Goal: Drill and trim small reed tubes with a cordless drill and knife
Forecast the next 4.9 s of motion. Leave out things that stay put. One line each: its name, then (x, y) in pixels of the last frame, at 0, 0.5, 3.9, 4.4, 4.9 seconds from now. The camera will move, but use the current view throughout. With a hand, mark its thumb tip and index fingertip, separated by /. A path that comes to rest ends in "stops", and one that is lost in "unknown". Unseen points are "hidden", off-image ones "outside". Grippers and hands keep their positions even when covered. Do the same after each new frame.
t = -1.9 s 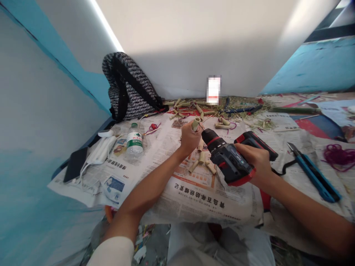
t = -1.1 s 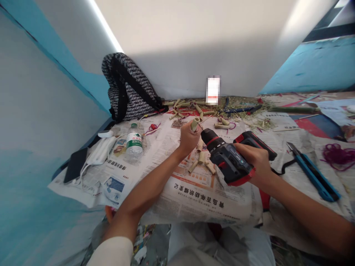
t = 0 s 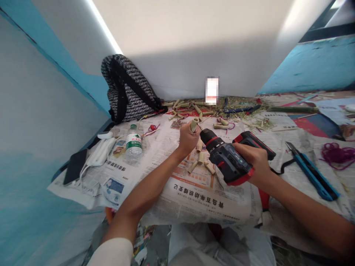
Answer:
black and red cordless drill: (230, 157) (230, 157) hidden hidden (267, 133)
short green reed tube: (193, 126) (193, 126) (201, 122) (208, 126) (210, 123)
left hand: (200, 127)/(192, 134) (200, 128)/(192, 134) (203, 116)/(206, 132) (209, 121)/(214, 135) (211, 119)/(216, 135)

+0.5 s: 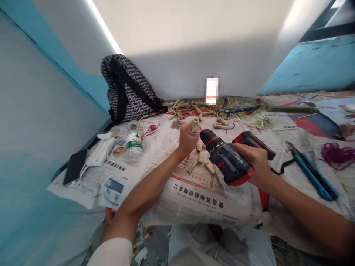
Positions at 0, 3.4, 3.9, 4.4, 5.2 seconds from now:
black and red cordless drill: (230, 157) hidden hidden (267, 133) (268, 133)
short green reed tube: (193, 126) (201, 122) (208, 126) (210, 123) (205, 120)
left hand: (200, 128)/(192, 134) (203, 116)/(206, 132) (209, 121)/(214, 135) (211, 119)/(216, 135) (205, 113)/(211, 131)

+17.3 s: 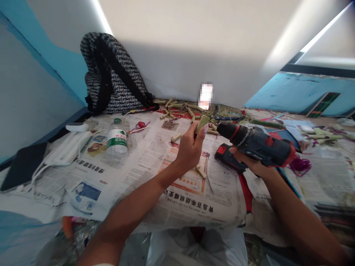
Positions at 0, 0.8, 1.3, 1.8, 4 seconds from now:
short green reed tube: (202, 124) (210, 128) (200, 122) (198, 121) (201, 124)
left hand: (206, 126)/(207, 130) (214, 131)/(210, 139) (204, 125)/(203, 133) (201, 121)/(203, 131) (202, 120)/(207, 129)

